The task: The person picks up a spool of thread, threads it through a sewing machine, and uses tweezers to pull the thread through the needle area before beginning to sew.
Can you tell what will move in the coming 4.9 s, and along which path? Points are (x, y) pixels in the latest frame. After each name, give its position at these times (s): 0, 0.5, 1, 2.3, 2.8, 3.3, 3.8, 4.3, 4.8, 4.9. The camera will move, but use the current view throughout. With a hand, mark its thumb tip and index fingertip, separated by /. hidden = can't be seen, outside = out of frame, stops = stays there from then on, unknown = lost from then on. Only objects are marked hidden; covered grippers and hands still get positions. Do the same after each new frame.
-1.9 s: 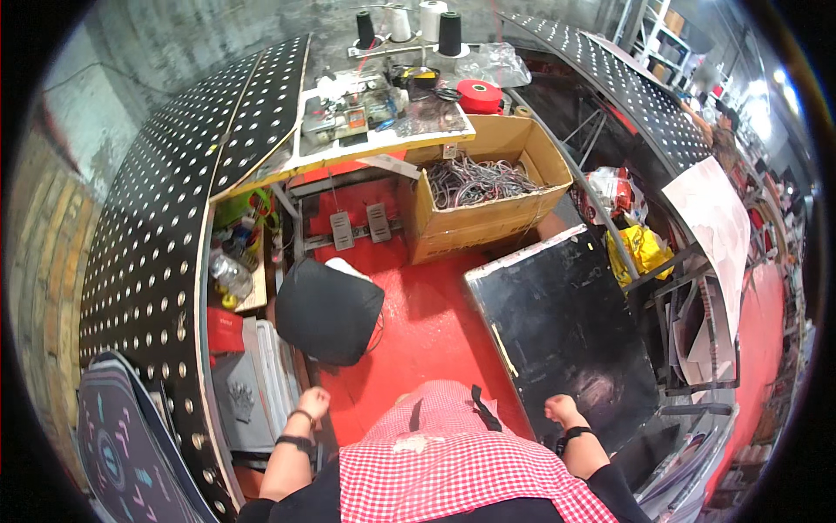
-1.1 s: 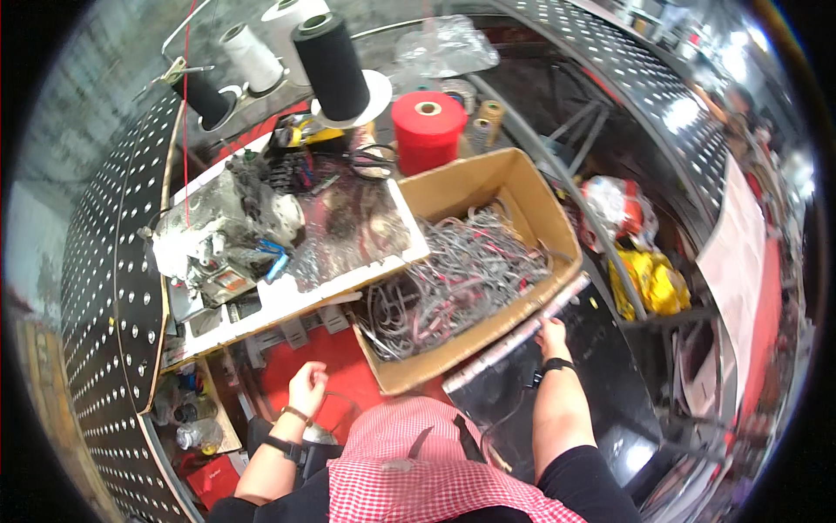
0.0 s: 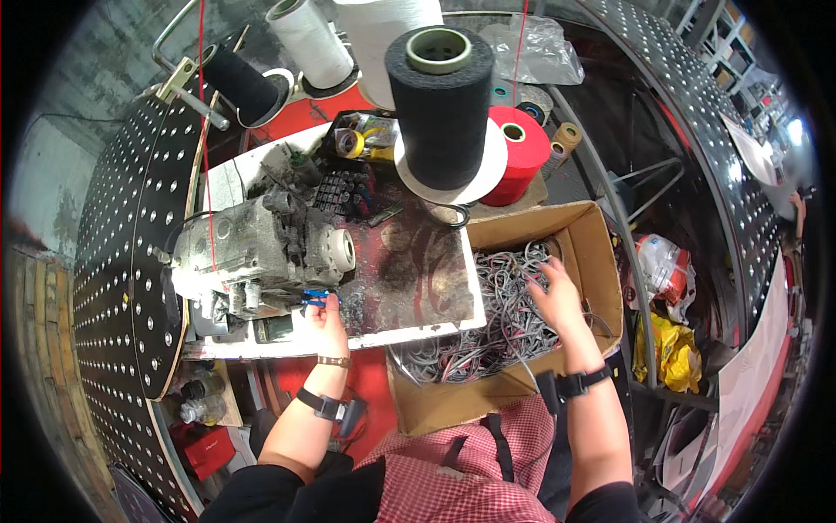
blue-handled thread snips: (315, 298) (320, 335) (408, 356) (686, 235) (668, 156) (597, 97) (550, 83) (556, 76) (611, 71) (622, 71)
large red thread spool: (515, 152) (515, 152) (515, 152) (515, 152) (515, 152) (515, 152) (515, 152) (515, 152) (500, 161) (497, 157)
long red thread strand: hidden hidden hidden outside outside outside outside outside (474, 34) (474, 34)
left hand: (328, 295)/(325, 301) (329, 346)/(332, 350) (413, 367)/(411, 380) (677, 251)/(668, 244) (581, 146)/(564, 135) (559, 104)/(545, 85) (579, 81)/(544, 60) (546, 96)/(552, 99) (539, 173)/(507, 141) (530, 169)/(500, 136)
right hand: (532, 286)/(543, 265) (455, 237)/(459, 234) (531, 379)/(539, 373) (680, 227)/(670, 224) (668, 159)/(660, 161) (603, 98)/(604, 101) (553, 87)/(548, 84) (561, 78)/(556, 81) (604, 63)/(605, 70) (617, 65)/(617, 70)

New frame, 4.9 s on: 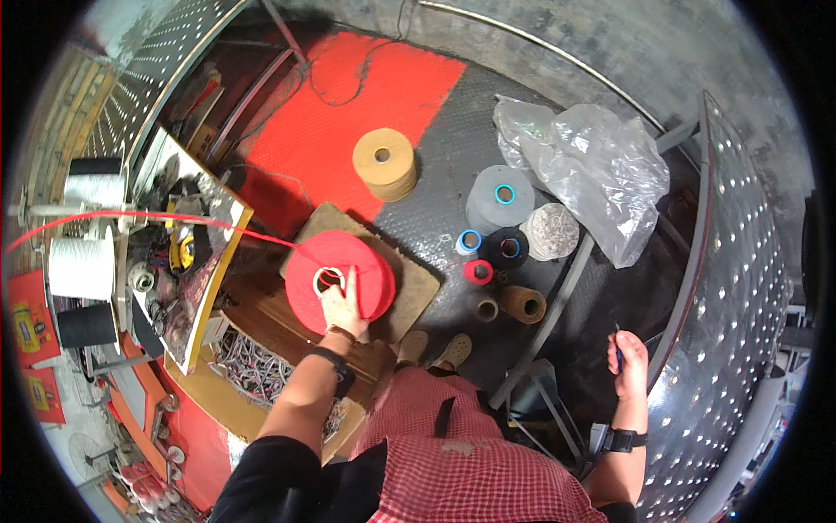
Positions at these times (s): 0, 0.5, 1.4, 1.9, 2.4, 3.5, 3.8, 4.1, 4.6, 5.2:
blue-handled thread snips: (618, 348) (692, 308) hidden hidden (703, 332) hidden hidden (256, 285) (344, 117) (233, 277)
large red thread spool: (338, 281) (399, 193) (428, 207) stops
black thread spool with blue core: (506, 248) (506, 248) (506, 248) (506, 258) (510, 269) (351, 289) (332, 291) stops
left hand: (363, 318)/(350, 267) (407, 234)/(402, 178) (438, 240)/(435, 205) (499, 260)/(490, 245) (475, 278)/(469, 253) (319, 280)/(316, 287) (276, 271)/(280, 274) (227, 311)/(232, 318) (205, 359)/(216, 364) (193, 294)/(195, 285)
right hand: (619, 334)/(613, 339) (685, 298)/(696, 308) (714, 342)/(715, 351) (716, 333)/(711, 341) (698, 321)/(699, 324) (589, 263)/(589, 269) (406, 260)/(407, 266) (246, 312)/(250, 309) (312, 119)/(311, 127) (211, 306)/(194, 281)

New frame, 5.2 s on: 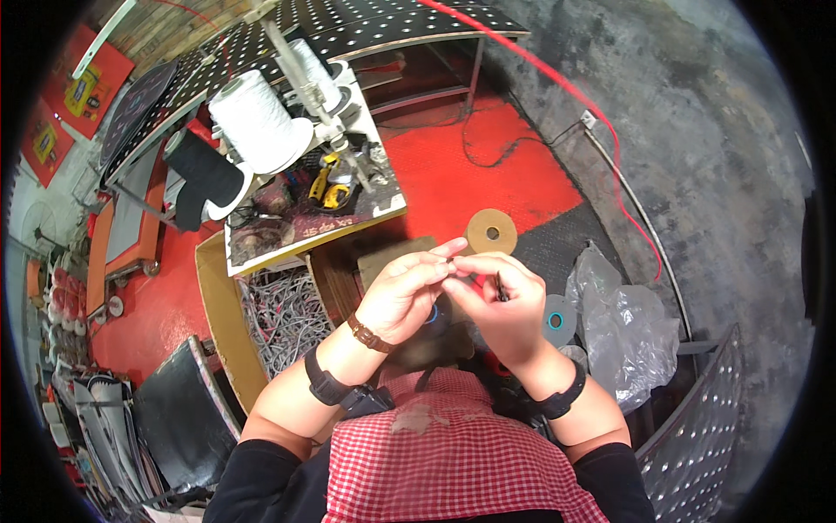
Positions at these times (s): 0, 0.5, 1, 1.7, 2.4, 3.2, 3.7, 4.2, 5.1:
blue-handled thread snips: (500, 289) (501, 323) (554, 305) (605, 285) (482, 250) (371, 266) (363, 236) (357, 210) (348, 260)
long red thread strand: (588, 105) (588, 105) (588, 105) (469, 215) (444, 93) (436, 77) (324, 5) outside outside
thin white thread: hidden hidden hidden hidden hidden hidden hidden (303, 190) (252, 213)
left hand: (439, 268)/(451, 266) (475, 258)/(482, 258) (473, 379)/(501, 372) (344, 165)/(363, 157) (412, 280)/(412, 232) (349, 310)/(350, 299) (305, 332)/(306, 324) (285, 264)/(278, 252) (281, 245)/(275, 237)
right hand: (452, 288)/(459, 266) (472, 323)/(475, 311) (492, 272)/(492, 270) (584, 284)/(570, 293) (453, 268)/(452, 289) (345, 295)/(365, 307) (327, 140)/(333, 133) (329, 207)/(323, 197) (287, 223)/(270, 208)

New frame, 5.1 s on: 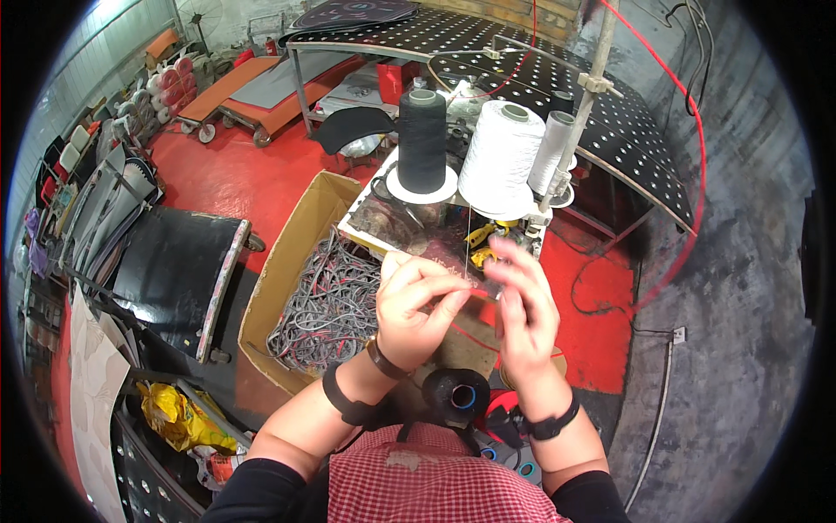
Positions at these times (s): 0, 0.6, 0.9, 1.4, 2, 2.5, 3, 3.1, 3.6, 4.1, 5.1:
blue-handled thread snips: (504, 355) (481, 377) (504, 373) (536, 360) (476, 394) (502, 361) (509, 356) (500, 347) (553, 281) (494, 363) (587, 376)
long red thread strand: (703, 183) (730, 227) (721, 250) (705, 260) (733, 263) (722, 279) (708, 277) (720, 285) (710, 264) (699, 284) (713, 321)
thin white thread: (468, 248) (508, 277) (497, 300) (478, 336) (496, 290) (468, 290) (439, 341) (441, 342) (446, 378) (450, 409) (507, 365)
left hand: (463, 294)/(468, 287) (457, 300)/(457, 303) (461, 360)/(458, 355) (466, 347)/(461, 343) (449, 331)/(455, 332) (429, 354)/(426, 353) (371, 346)/(372, 352) (380, 351)/(379, 353) (416, 336)/(417, 334) (436, 341)/(440, 338) (428, 277)/(452, 260)
right hand: (493, 290)/(490, 265) (469, 346)/(462, 332) (484, 355)/(477, 345) (491, 340)/(496, 334) (459, 347)/(465, 349) (450, 353)/(451, 349) (469, 347)/(488, 332) (462, 354)/(489, 328) (540, 287)/(560, 276) (450, 368)/(453, 368) (545, 378)/(547, 376)

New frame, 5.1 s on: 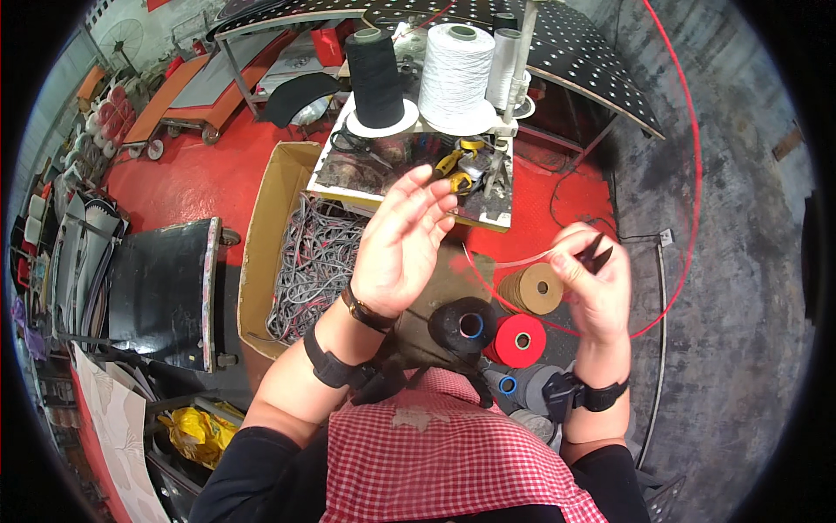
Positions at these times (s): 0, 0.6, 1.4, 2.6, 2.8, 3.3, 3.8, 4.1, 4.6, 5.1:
blue-handled thread snips: (592, 258) (502, 271) (575, 285) (597, 285) (590, 279) (590, 288) (574, 316) (550, 351) (577, 331) (577, 346)
long red thread strand: (699, 183) (694, 195) (731, 229) (694, 214) (682, 206) (731, 222) (668, 203) (706, 219) (655, 225) (670, 224)
thin white thread: (509, 264) (514, 280) (519, 299) hidden hidden hidden (545, 254) (531, 250) (535, 276) (539, 304)
left hand: (409, 195)/(428, 175) (432, 260)/(464, 242) (502, 293)/(494, 297) (542, 309)/(551, 295) (540, 305)/(547, 297) (535, 310)/(536, 309) (531, 270)/(534, 267) (529, 264)/(532, 261) (528, 342)/(524, 338) (533, 306)/(528, 304)
right hand: (551, 268)/(552, 267) (475, 294)/(467, 295) (546, 305)/(540, 309) (553, 291)/(549, 282) (553, 285)/(548, 273) (555, 292)/(552, 273) (537, 310)/(541, 310) (536, 332)/(536, 317) (550, 330)/(548, 317) (551, 317)/(558, 307)

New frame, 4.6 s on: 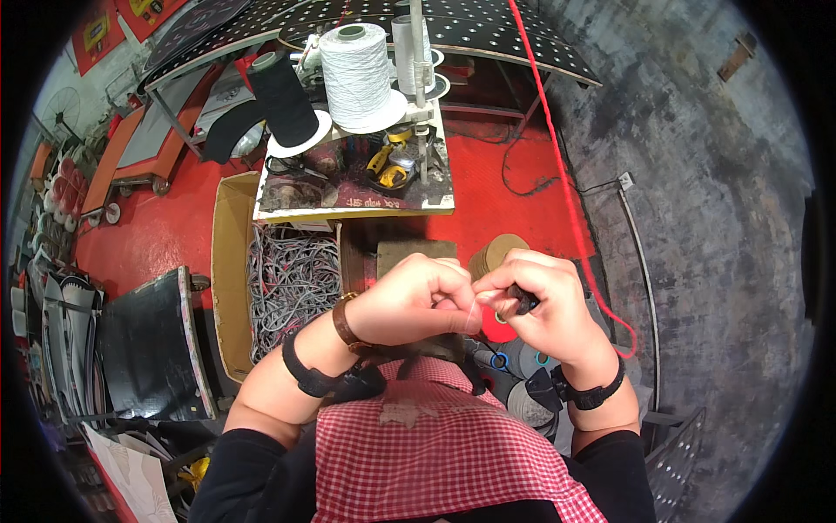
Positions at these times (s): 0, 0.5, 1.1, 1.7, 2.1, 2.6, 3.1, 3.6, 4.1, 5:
blue-handled thread snips: (522, 299) (523, 316) (488, 322) (525, 287) (573, 281) (420, 99) (373, 137) (336, 172) (261, 278) (251, 204)
long red thread strand: (562, 170) (585, 163) (671, 177) (677, 180) (671, 180) outside stops
thin white thread: (462, 254) (472, 282) hidden hidden (485, 275) hidden hidden hidden hidden hidden
left hand: (474, 321)/(469, 318) (467, 285)/(461, 284) (457, 267)/(461, 262) (464, 290)/(463, 289) (440, 274)/(439, 279) (393, 377)/(382, 341) (363, 443)/(352, 422) (301, 454)/(311, 439) (215, 455)/(224, 449) (134, 362)/(143, 358)
right hand: (494, 305)/(486, 293) (488, 291)/(490, 281) (471, 277)/(477, 280) (482, 288)/(483, 283) (526, 272)/(529, 271) (424, 110)/(416, 87) (339, 55)/(353, 16) (338, 177)/(333, 168) (256, 285)/(261, 282) (241, 211)/(250, 215)

